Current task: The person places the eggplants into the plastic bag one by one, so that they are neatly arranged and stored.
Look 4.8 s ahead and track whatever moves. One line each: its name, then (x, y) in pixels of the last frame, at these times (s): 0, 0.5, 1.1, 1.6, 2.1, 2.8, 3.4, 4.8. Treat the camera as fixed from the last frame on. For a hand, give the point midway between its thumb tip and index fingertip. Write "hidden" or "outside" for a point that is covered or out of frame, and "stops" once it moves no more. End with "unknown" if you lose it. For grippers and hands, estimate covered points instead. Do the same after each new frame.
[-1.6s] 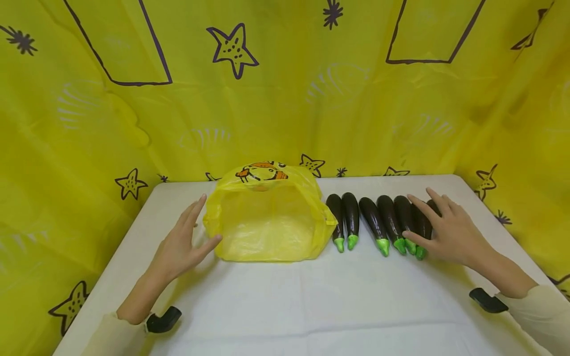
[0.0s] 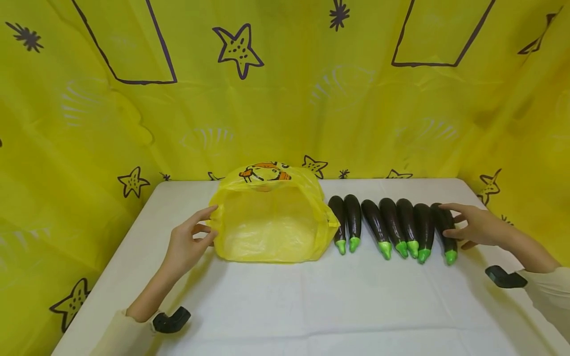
dark purple eggplant with green stem: (445, 231) (447, 233) (451, 231) (447, 224) (430, 222) (399, 223) (374, 228) (283, 229)
right hand: (448, 223) (448, 224) (451, 221) (447, 214) (433, 212) (403, 217) (377, 222) (284, 224)

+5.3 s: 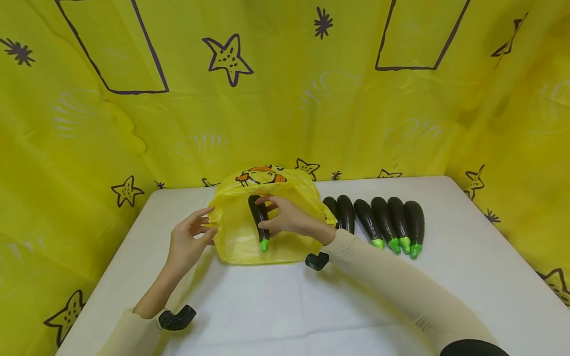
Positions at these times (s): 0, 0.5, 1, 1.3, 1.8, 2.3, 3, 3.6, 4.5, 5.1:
dark purple eggplant with green stem: (260, 221) (249, 216) (239, 218) (237, 220) stops
right hand: (260, 215) (249, 210) (238, 212) (236, 213) (236, 214) (238, 212) (243, 220) (247, 224) (260, 230) (284, 220)

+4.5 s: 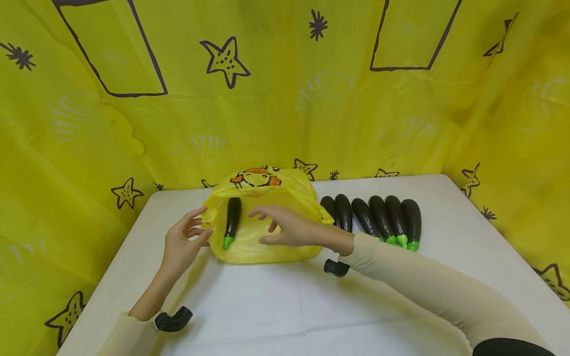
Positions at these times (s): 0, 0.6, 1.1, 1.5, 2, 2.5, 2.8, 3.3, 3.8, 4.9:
right hand: (258, 230) (282, 219) (320, 200) (350, 193) (381, 195) (404, 198) (411, 204) (412, 214) stops

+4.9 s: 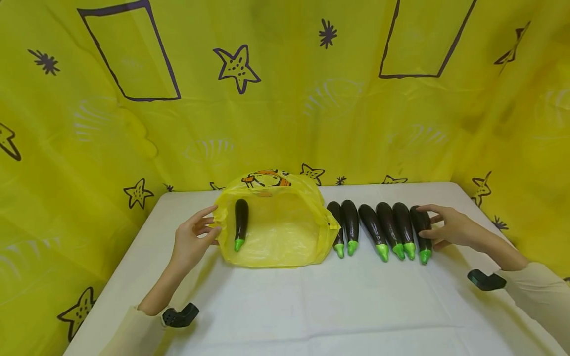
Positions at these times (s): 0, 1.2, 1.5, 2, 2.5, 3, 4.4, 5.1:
dark purple eggplant with green stem: (422, 231) (422, 214) (422, 214) (422, 218) (409, 220) (392, 225) (332, 240) (295, 247)
right hand: (423, 223) (427, 205) (427, 204) (425, 207) (413, 211) (396, 214) (335, 229) (298, 237)

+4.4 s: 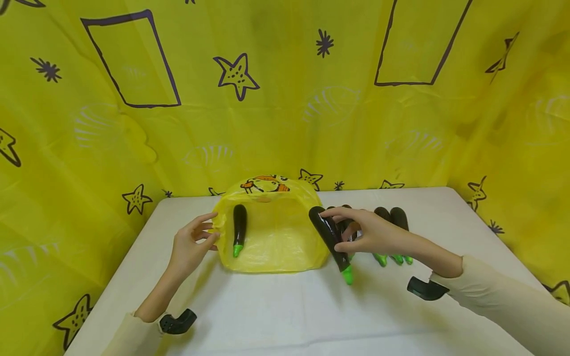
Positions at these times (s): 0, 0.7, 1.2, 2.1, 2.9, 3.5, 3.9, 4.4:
dark purple eggplant with green stem: (331, 241) (296, 249) (278, 246) (265, 231) (255, 225) stops
right hand: (333, 232) (297, 241) (279, 238) (264, 223) (256, 215) stops

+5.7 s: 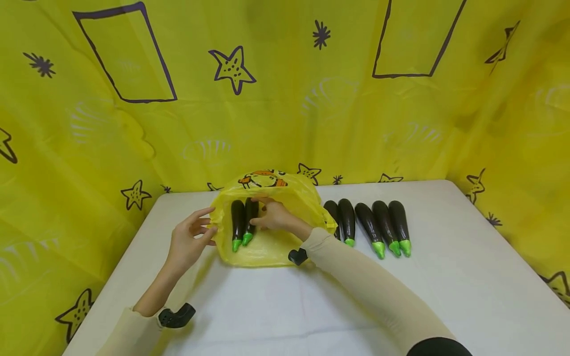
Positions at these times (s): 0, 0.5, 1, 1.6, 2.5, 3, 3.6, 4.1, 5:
right hand: (254, 210) (258, 209) (256, 211) (254, 216) (260, 223) (275, 215) (308, 198) (337, 193) (390, 198)

